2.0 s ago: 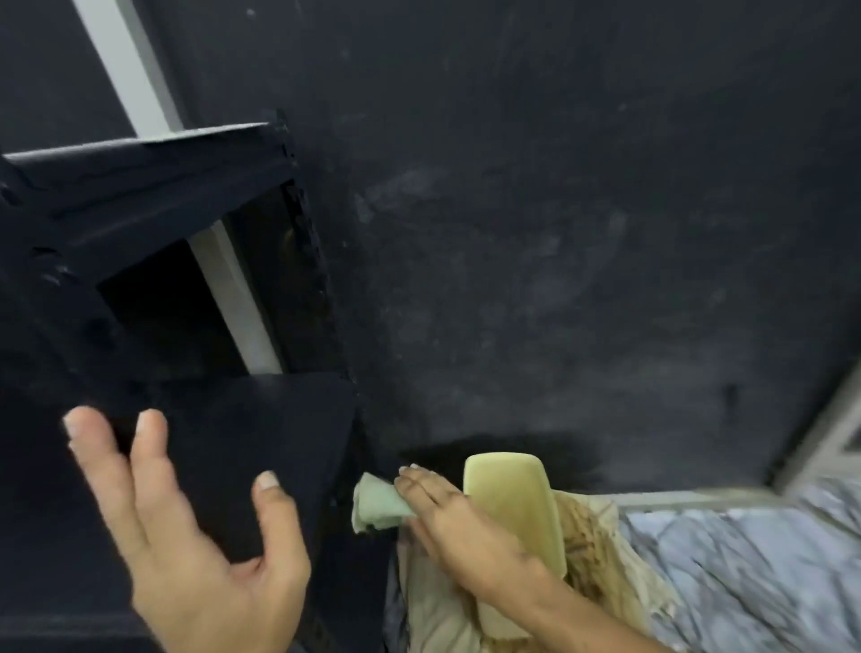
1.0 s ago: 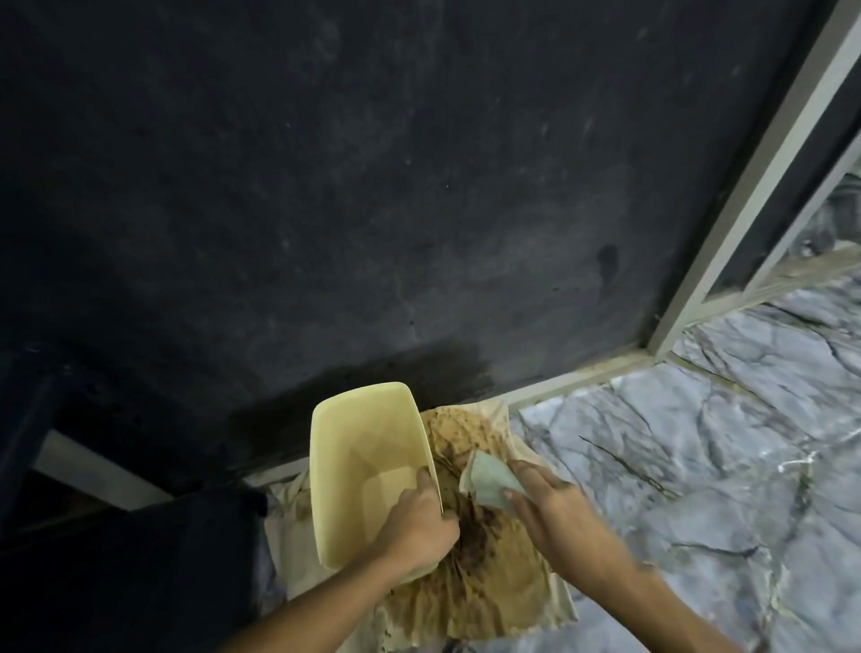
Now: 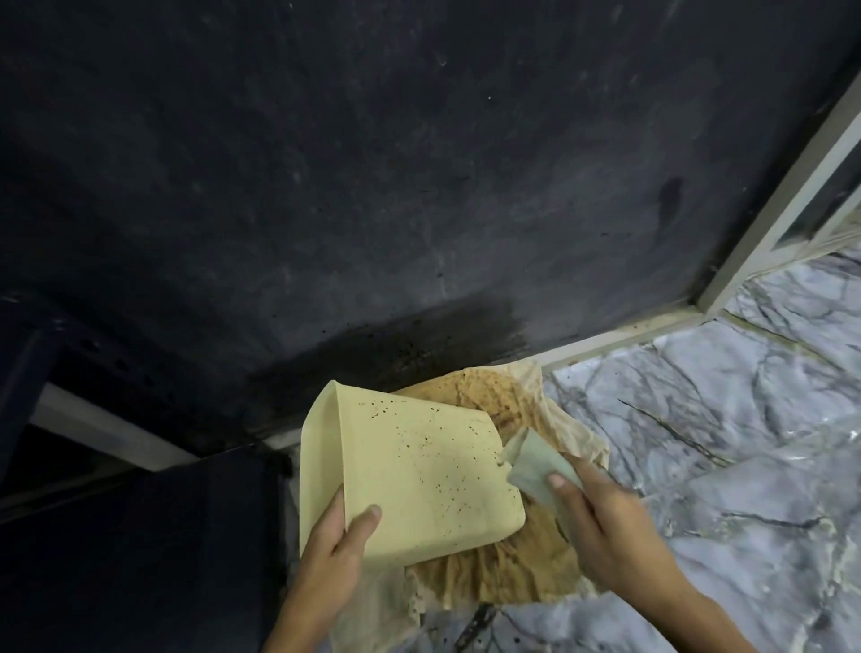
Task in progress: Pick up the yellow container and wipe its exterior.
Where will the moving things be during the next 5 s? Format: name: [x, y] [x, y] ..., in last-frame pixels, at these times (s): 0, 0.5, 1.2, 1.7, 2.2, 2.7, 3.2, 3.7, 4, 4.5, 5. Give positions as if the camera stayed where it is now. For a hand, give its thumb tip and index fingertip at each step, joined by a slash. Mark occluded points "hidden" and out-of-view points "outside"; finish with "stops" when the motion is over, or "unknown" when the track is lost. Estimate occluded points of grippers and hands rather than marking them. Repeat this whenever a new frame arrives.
pale green rag: [541, 469] [508, 469] [381, 434] [444, 455] [484, 473] [389, 454] [461, 441] [496, 451] [537, 454] [579, 481] [458, 449]
yellow plastic container: [406, 474] [400, 481] [416, 486] [407, 487] [401, 484] [427, 488] [408, 501] [413, 478] [416, 481] [410, 492] [421, 479]
left hand: [375, 506]/[377, 472] [364, 506]/[369, 479] [385, 508]/[380, 476] [362, 522]/[370, 505] [370, 519]/[380, 490] [394, 525]/[391, 490] [388, 521]/[378, 489] [366, 368]/[372, 390] [360, 414]/[378, 429] [354, 502]/[365, 493] [384, 495]/[383, 495]
right hand: [558, 474]/[548, 478] [527, 454]/[496, 485] [350, 445]/[347, 398] [422, 458]/[437, 422] [484, 480]/[493, 443] [372, 466]/[363, 421] [458, 446]/[455, 412] [502, 451]/[498, 433] [554, 437]/[540, 455] [602, 456]/[581, 473] [466, 445]/[444, 436]

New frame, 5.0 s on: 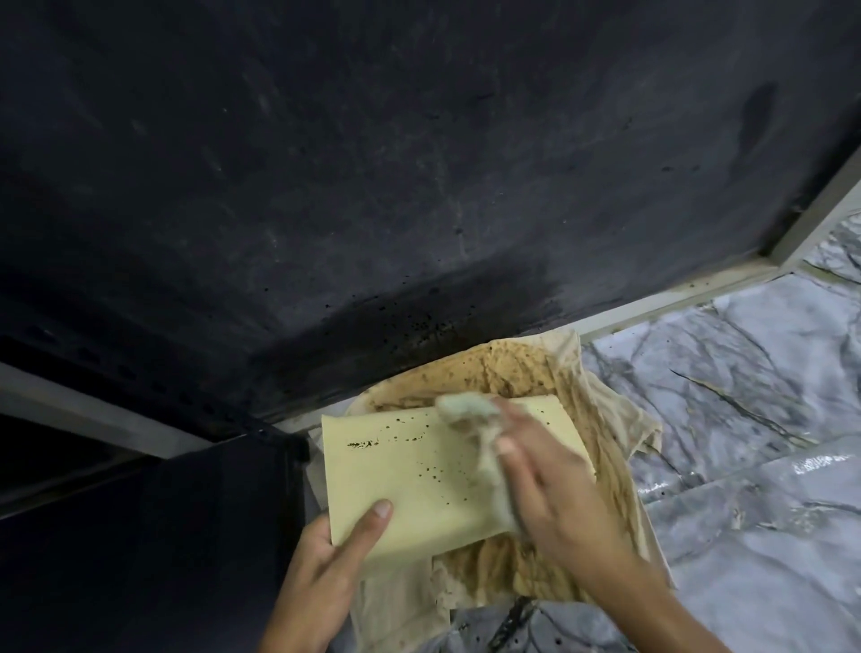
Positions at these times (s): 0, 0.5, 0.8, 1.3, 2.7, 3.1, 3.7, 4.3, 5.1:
pale green rag: [487, 444] [366, 451] [512, 429] [367, 436] [502, 450] [524, 452] [697, 464] [695, 486] [451, 438]
yellow plastic container: [444, 478] [467, 474] [441, 478] [467, 473] [447, 494] [442, 473] [448, 473] [451, 474] [447, 482]
left hand: [399, 500]/[399, 496] [401, 504]/[406, 479] [386, 504]/[396, 487] [410, 492]/[414, 472] [358, 405]/[395, 433] [384, 364]/[392, 398] [346, 470]/[361, 443] [396, 517]/[383, 474] [418, 520]/[403, 488]
right hand: [498, 440]/[470, 428] [348, 451]/[328, 400] [514, 417]/[510, 379] [337, 419]/[335, 382] [496, 445]/[485, 405] [529, 457]/[518, 409] [745, 438]/[700, 459] [757, 449]/[706, 432] [433, 430]/[416, 403]

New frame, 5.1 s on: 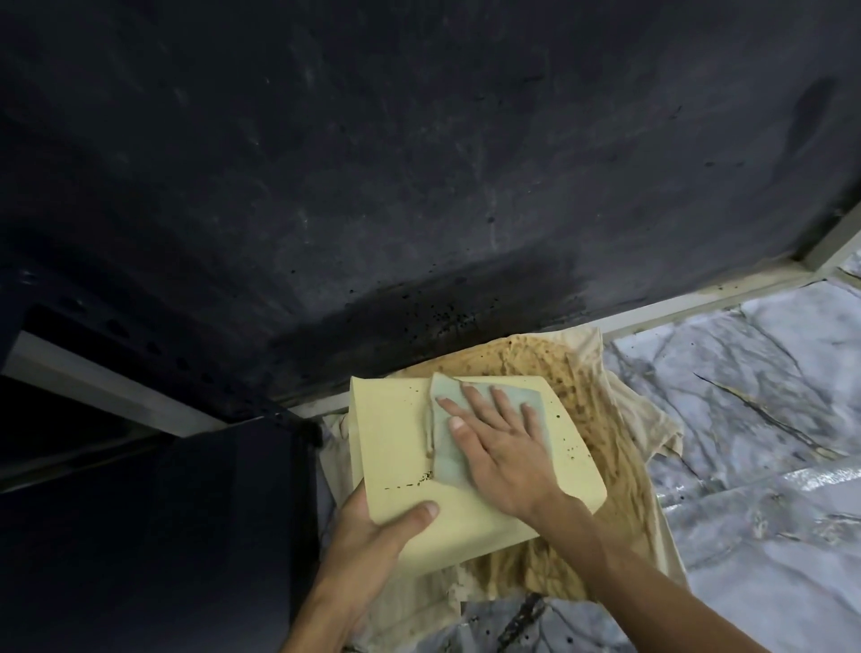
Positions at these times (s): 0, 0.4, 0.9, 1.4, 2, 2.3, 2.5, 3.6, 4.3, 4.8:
pale green rag: [474, 431] [416, 435] [483, 420] [449, 436] [495, 414] [545, 402] [562, 403] [524, 409] [587, 427] [684, 426]
yellow plastic container: [468, 474] [475, 471] [472, 464] [473, 468] [472, 470] [476, 470] [479, 481] [471, 488] [481, 482] [482, 455]
left hand: [438, 511]/[422, 478] [440, 520]/[432, 484] [444, 520]/[428, 461] [447, 536]/[430, 463] [448, 539]/[427, 474] [460, 548]/[436, 484] [437, 486]/[432, 463] [369, 373]/[403, 405] [427, 379]/[424, 402] [449, 463]/[444, 475]
right hand: [456, 421]/[438, 393] [400, 454]/[395, 400] [453, 427]/[459, 382] [438, 464]/[430, 396] [470, 426]/[479, 377] [541, 406]/[546, 378] [559, 406]/[558, 385] [513, 410]/[514, 374] [594, 421]/[586, 396] [722, 403]/[679, 405]

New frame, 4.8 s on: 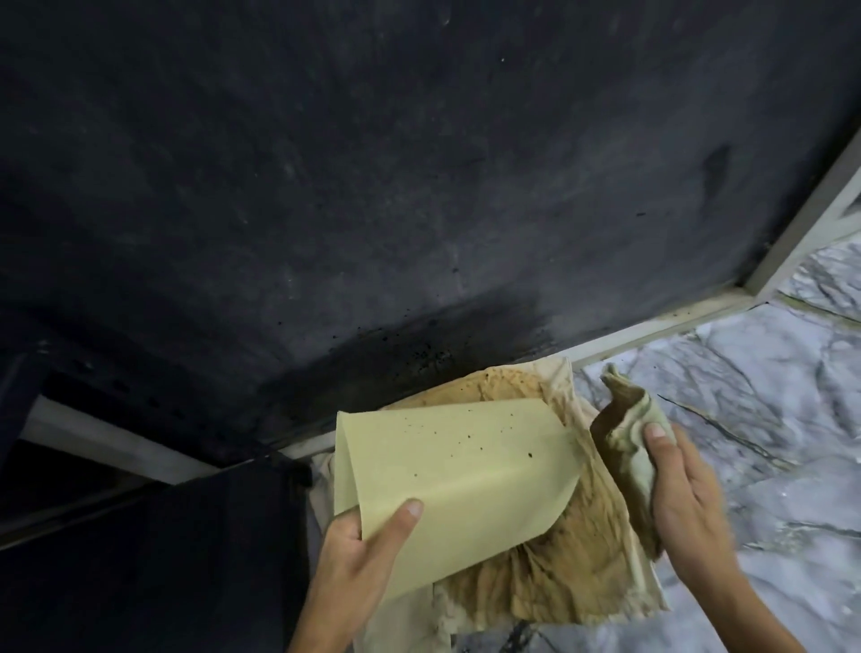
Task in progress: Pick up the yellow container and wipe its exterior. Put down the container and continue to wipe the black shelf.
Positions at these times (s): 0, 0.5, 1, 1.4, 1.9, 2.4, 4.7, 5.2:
pale green rag: [630, 447] [492, 435] [390, 456] [527, 436] [422, 461] [535, 439] [395, 468] outside
yellow plastic container: [455, 485] [439, 493] [454, 493] [446, 494] [450, 497] [446, 493] [385, 418] [385, 418]
left hand: [423, 493]/[422, 506] [416, 511]/[414, 486] [410, 512]/[417, 478] [411, 524]/[407, 496] [409, 527]/[403, 491] [391, 506]/[386, 474] unknown
right hand: [658, 425]/[624, 429] [503, 424]/[478, 408] [372, 467]/[362, 421] [528, 429]/[527, 400] [400, 476]/[386, 430] [530, 435]/[523, 413] [390, 518]/[370, 337] unknown

